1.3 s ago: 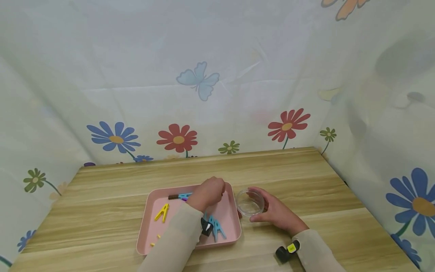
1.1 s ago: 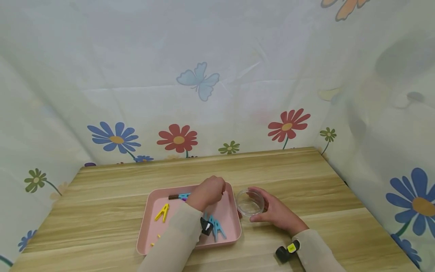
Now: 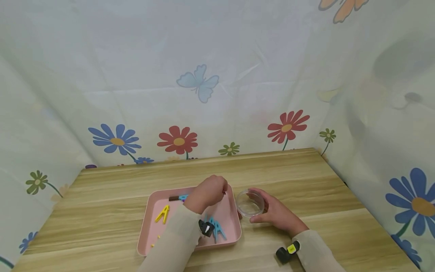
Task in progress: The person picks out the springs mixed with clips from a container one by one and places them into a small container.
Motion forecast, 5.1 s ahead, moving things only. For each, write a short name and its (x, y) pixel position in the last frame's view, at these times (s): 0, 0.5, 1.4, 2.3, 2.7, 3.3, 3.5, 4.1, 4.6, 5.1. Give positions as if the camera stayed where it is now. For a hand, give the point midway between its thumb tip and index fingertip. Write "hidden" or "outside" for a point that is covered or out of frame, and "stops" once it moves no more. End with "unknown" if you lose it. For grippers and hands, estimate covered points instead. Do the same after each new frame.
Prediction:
brown coil spring: (224, 193) (226, 193) (233, 195) (239, 197) (242, 198) (245, 200) (245, 201) (247, 202) (247, 203) (257, 208)
left hand: (220, 191) (223, 191) (229, 192) (236, 196) (238, 197) (241, 197) (242, 197) (243, 200) stops

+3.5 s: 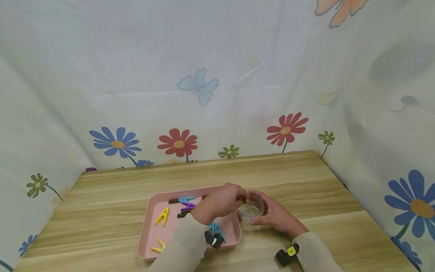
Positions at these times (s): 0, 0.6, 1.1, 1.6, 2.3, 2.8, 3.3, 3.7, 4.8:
brown coil spring: (244, 202) (245, 203) (246, 204) (257, 208) stops
left hand: (242, 200) (243, 203) (244, 204) (244, 205) (243, 205) (243, 203) (239, 200) (236, 198) (227, 193)

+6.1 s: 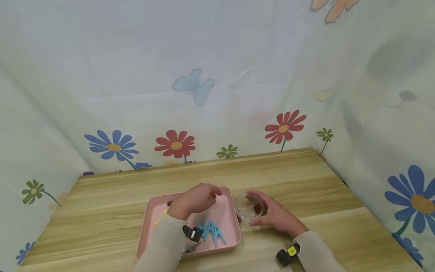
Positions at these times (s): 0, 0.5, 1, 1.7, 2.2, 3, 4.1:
left hand: (214, 196) (210, 199) (208, 200) stops

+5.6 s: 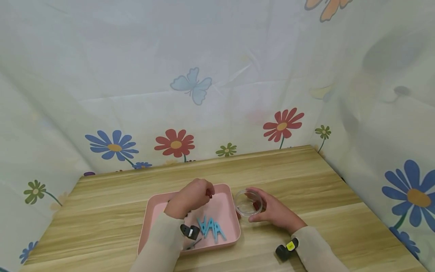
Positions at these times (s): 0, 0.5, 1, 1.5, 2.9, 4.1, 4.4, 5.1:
brown coil spring: (210, 196) (213, 197) (218, 198) (221, 198) (233, 199) (241, 200) stops
left hand: (207, 194) (211, 195) (215, 196) (219, 198) (231, 198) (238, 199) (240, 200) (242, 202)

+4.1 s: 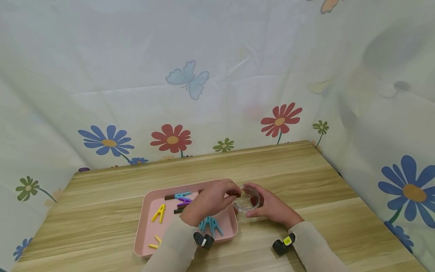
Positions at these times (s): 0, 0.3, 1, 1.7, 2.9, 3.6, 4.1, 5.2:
brown coil spring: (238, 196) (239, 196) (239, 198) (240, 198) (252, 205) stops
left hand: (236, 195) (237, 195) (239, 197) (240, 197) (237, 196) (231, 193) (226, 190) (216, 184)

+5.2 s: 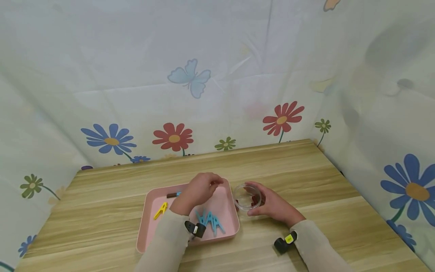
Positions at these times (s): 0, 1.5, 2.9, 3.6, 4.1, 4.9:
left hand: (218, 183) (209, 184) (206, 193) (206, 194) (206, 194) (209, 190)

